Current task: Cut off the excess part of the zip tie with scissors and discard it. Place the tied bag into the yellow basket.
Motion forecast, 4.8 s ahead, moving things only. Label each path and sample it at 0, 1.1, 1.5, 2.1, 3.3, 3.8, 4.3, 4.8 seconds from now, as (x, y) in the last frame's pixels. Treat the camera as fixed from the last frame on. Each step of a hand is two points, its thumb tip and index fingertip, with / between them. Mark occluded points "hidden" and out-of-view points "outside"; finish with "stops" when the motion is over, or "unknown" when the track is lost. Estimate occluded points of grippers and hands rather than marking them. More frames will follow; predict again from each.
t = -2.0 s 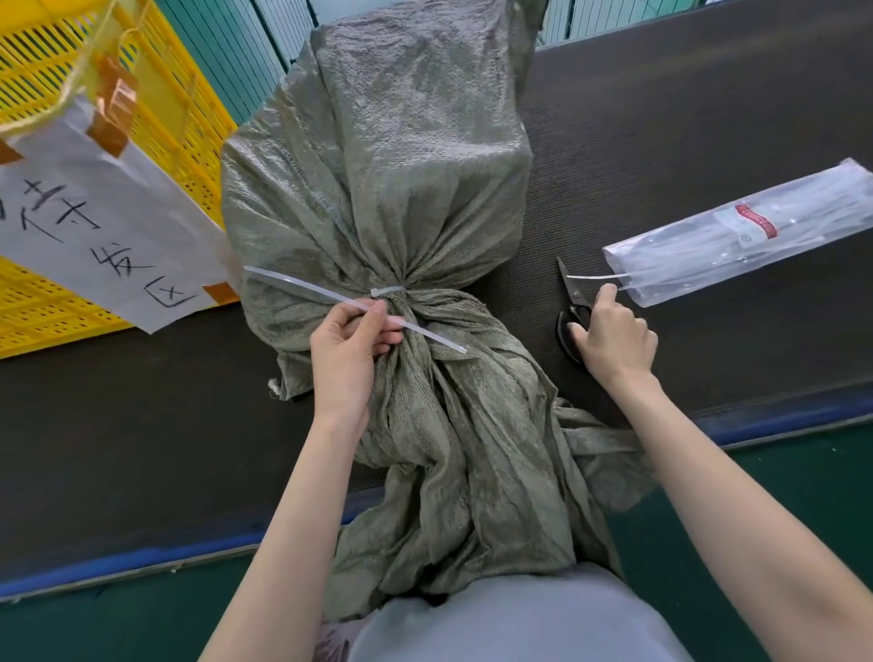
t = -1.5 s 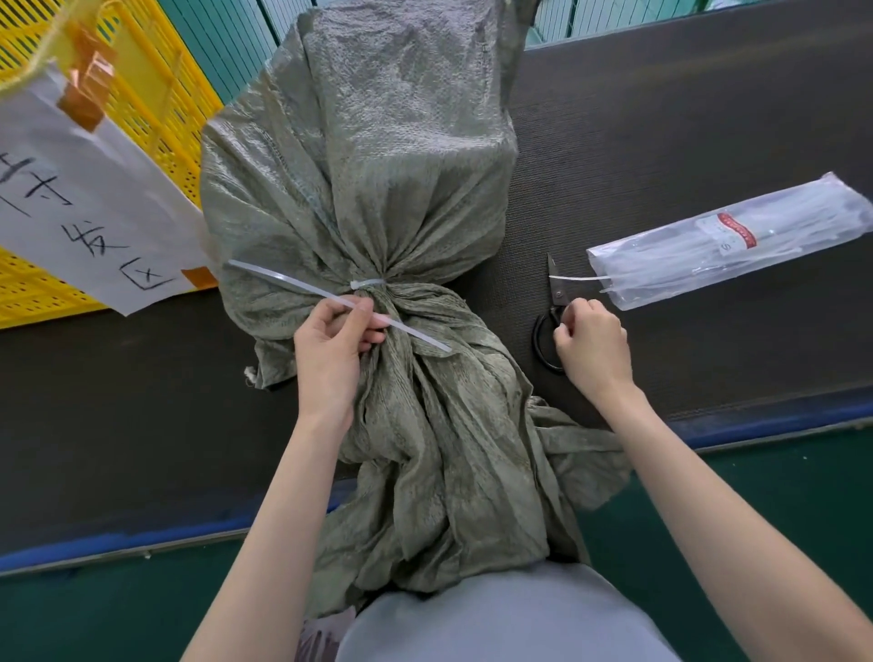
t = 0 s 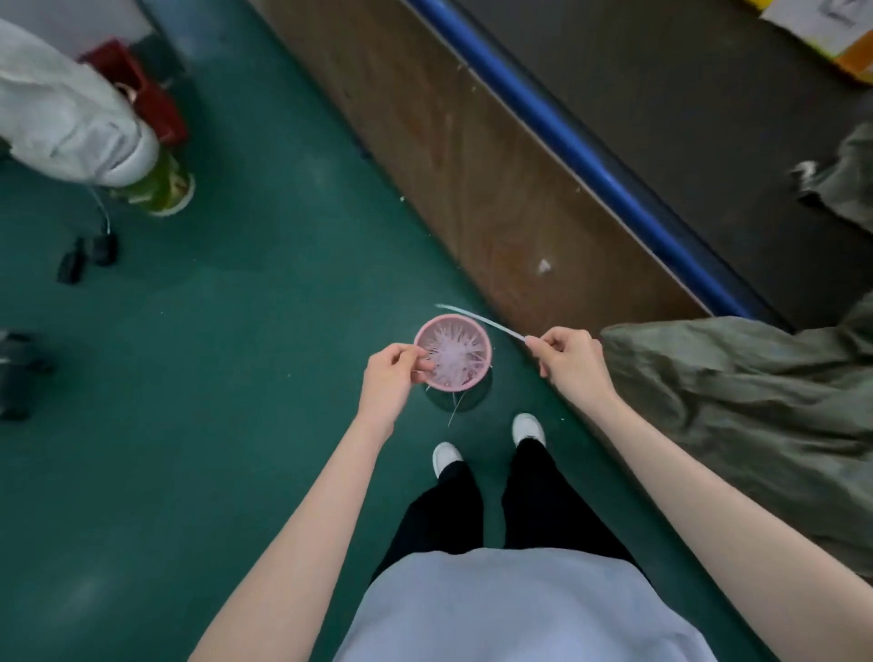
gray-green woven sack: (777, 403) (777, 403) (777, 403) (777, 403) (777, 403) outside outside outside
white zip tie offcut: (491, 322) (459, 353) hidden hidden hidden hidden hidden hidden
left hand: (411, 358)/(428, 358) (411, 378)/(419, 374) (410, 378)/(418, 375) (422, 369)/(439, 366) outside outside outside outside
right hand: (528, 336)/(538, 365) (471, 355)/(470, 361) (475, 350)/(473, 356) (520, 334)/(512, 338) outside outside outside outside

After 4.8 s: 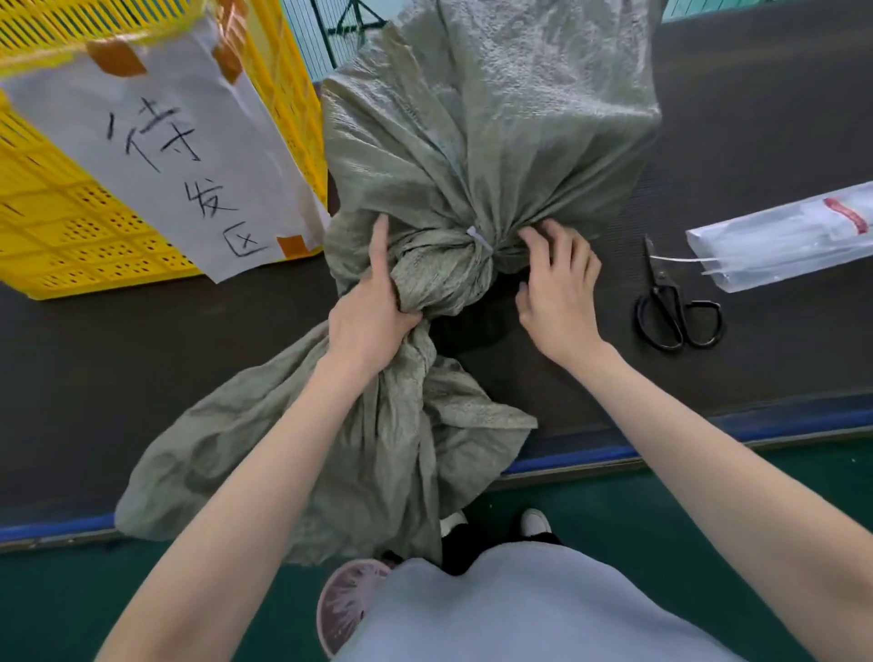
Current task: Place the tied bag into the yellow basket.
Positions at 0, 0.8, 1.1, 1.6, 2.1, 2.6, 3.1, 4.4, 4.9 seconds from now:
gray-green woven sack: (450, 252) (451, 240) (447, 208) (414, 131) (416, 188) (413, 209) (422, 173) (425, 178) (458, 138)
left hand: (416, 307)/(376, 212) (397, 272)/(382, 229) (382, 229)/(381, 193) outside (355, 139)/(262, 67) (369, 264)/(244, 168) (285, 115)/outside (397, 135)/(312, 58) outside
right hand: (534, 295)/(529, 237) (545, 258)/(540, 238) (545, 207)/(538, 196) outside (448, 61)/outside (461, 107)/(472, 14) (489, 99)/(501, 10) (486, 94)/(495, 1) outside

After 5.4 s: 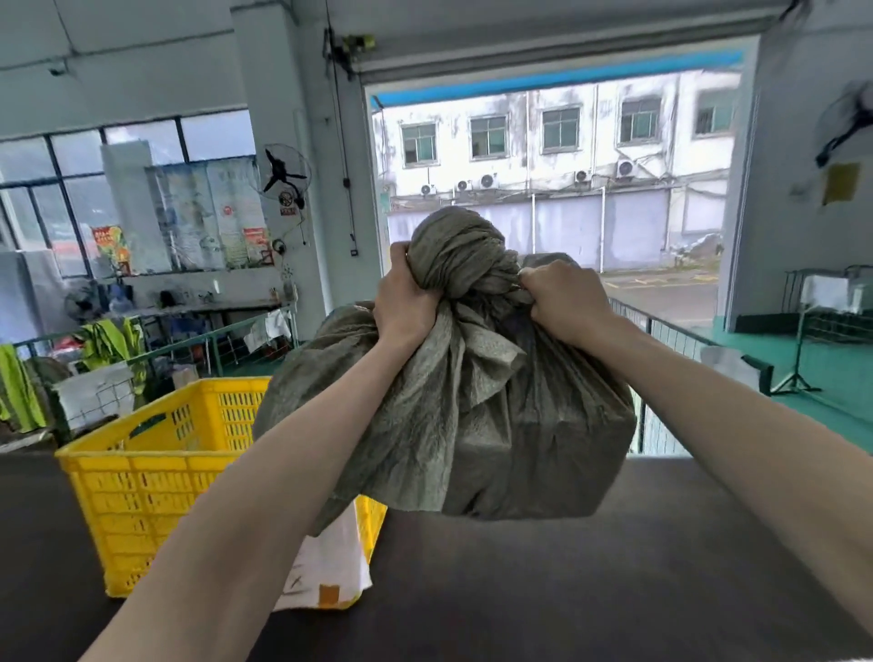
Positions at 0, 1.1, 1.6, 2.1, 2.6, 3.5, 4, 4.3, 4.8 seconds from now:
gray-green woven sack: (471, 382) (169, 311) (158, 360) (197, 405) (235, 405) (220, 424) (216, 428) (208, 427) (236, 419)
left hand: (432, 287)/(413, 253) (139, 224)/(117, 181) (142, 291)/(123, 255) (203, 361)/(202, 336) (226, 386)/(226, 341) (199, 451)/(194, 445) (112, 480)/(104, 424) (141, 422)/(151, 423) (252, 439)/(245, 415)
right hand: (544, 298)/(535, 293) (270, 250)/(255, 248) (244, 296)/(236, 298) (289, 376)/(278, 372) (321, 360)/(314, 357) (285, 425)/(279, 427) (303, 452)/(298, 458) (304, 448)/(302, 459) (310, 443)/(309, 453)

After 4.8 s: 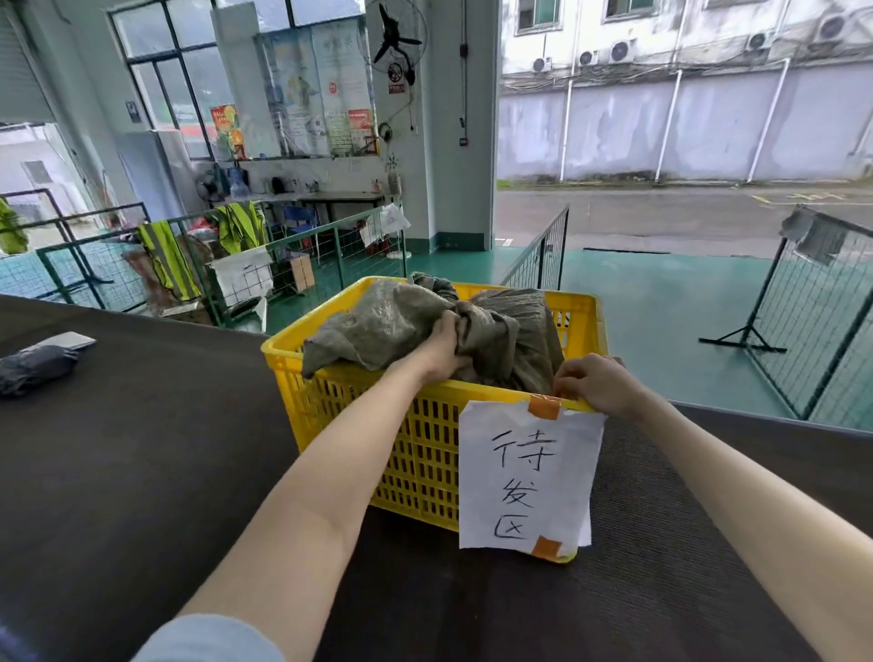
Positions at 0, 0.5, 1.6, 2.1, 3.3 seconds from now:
left hand: (470, 360)/(455, 328) (471, 356)/(446, 354) (414, 337)/(393, 318) (435, 376)/(406, 368) (418, 345)/(404, 366)
right hand: (556, 379)/(552, 391) (545, 374)/(537, 360) (487, 383)/(479, 398) (491, 381)/(482, 393) (517, 360)/(507, 370)

